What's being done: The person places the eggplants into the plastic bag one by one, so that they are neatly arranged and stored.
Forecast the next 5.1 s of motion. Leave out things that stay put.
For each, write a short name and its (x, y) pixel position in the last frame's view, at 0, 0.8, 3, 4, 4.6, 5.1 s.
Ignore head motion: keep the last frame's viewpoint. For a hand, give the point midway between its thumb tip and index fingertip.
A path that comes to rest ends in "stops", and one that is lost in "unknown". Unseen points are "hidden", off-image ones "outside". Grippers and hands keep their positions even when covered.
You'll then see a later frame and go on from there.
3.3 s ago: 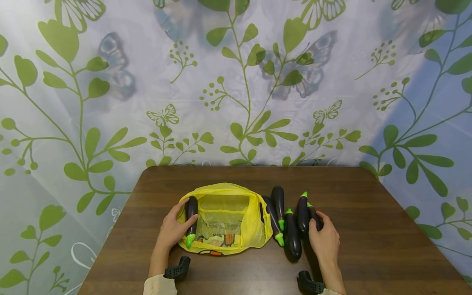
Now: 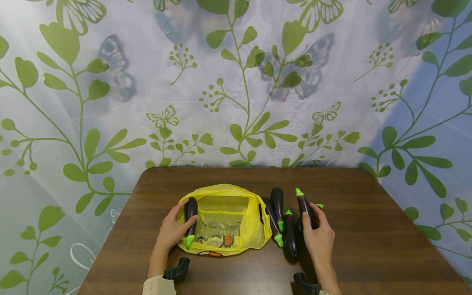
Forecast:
dark purple eggplant with green stem: (308, 211) (303, 210) (284, 212) (279, 213) stops
right hand: (313, 210) (307, 209) (290, 211) (282, 214) stops

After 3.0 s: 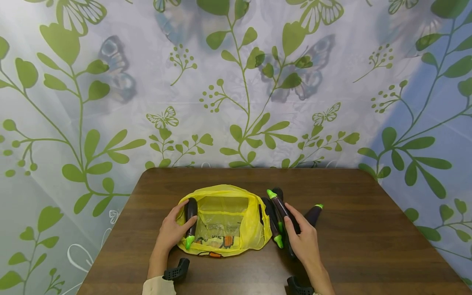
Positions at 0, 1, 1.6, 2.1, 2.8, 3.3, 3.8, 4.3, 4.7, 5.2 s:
dark purple eggplant with green stem: (284, 213) (279, 214) (277, 215) (277, 213) (276, 213) (272, 214) (268, 216) (262, 217) (256, 219) (248, 219)
right hand: (290, 212) (282, 214) (284, 217) (281, 216) (278, 216) (275, 217) (269, 219) (264, 221) (257, 222) (250, 222)

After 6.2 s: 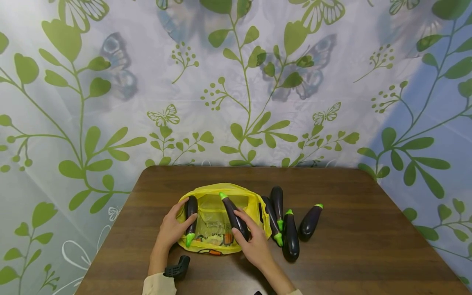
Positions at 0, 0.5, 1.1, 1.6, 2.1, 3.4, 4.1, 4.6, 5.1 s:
dark purple eggplant with green stem: (235, 217) (228, 218) (224, 218) (219, 218) (216, 219) (209, 223) (207, 221) (203, 221) (201, 221)
right hand: (236, 221) (232, 225) (227, 224) (221, 224) (217, 223) (208, 228) stops

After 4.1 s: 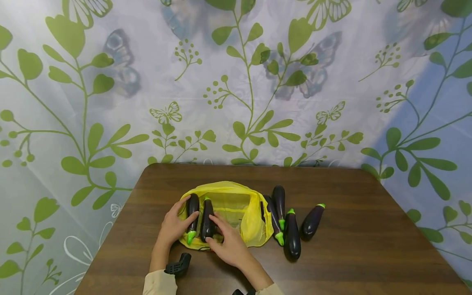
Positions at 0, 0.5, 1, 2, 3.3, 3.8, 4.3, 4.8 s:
right hand: (210, 227) (210, 228) (208, 229) (210, 229) (219, 228) (224, 225) (231, 222) (239, 218)

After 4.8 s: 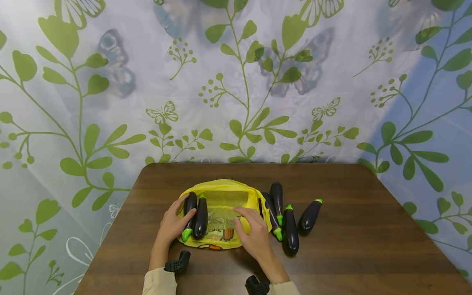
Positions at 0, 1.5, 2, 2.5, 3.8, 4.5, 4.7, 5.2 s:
dark purple eggplant with green stem: (310, 216) (310, 216) (310, 216) (310, 216) (310, 216) (310, 216) (308, 212) (303, 210)
dark purple eggplant with green stem: (290, 230) (290, 230) (290, 230) (290, 230) (290, 230) (288, 222) stops
right hand: (237, 215) (265, 204) (276, 202) (282, 202) (289, 208) (287, 212) (285, 213) (283, 213)

